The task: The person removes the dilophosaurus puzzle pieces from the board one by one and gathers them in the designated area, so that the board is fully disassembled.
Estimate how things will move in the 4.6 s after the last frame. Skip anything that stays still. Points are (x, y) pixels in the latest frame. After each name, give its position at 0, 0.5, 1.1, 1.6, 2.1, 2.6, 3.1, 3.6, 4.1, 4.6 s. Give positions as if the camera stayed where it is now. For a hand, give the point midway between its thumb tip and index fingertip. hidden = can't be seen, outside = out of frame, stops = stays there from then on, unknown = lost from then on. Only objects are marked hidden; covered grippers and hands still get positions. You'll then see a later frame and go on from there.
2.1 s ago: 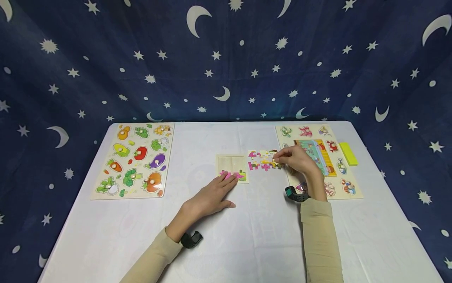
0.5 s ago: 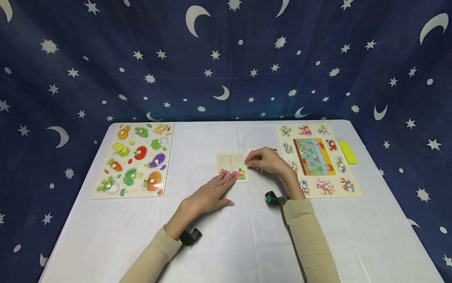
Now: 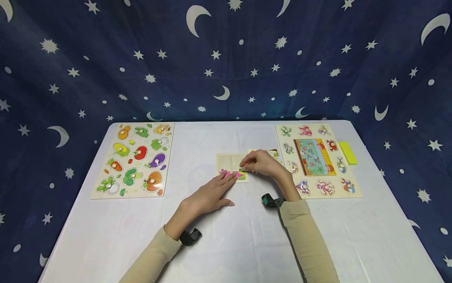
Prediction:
green and pink puzzle piece: (242, 175) (242, 176) (242, 176) (242, 176) (249, 174) (264, 174) (279, 176) stops
right hand: (243, 168) (242, 171) (243, 171) (242, 170) (250, 167) (266, 168) (281, 170) (283, 171) (283, 171) (275, 170)

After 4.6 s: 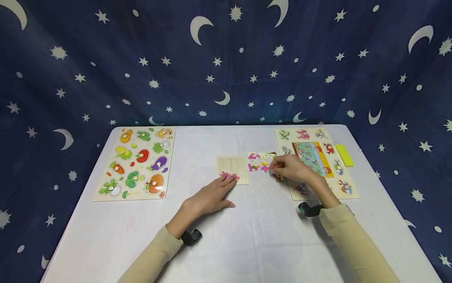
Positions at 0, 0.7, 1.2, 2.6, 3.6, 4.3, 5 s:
pink puzzle piece: (234, 177) (234, 177) (234, 177) (232, 178) (262, 179) stops
left hand: (238, 193) (233, 192) (226, 191) stops
right hand: (274, 171) (248, 173) (236, 176) (238, 176) (270, 175) (273, 174) (256, 173)

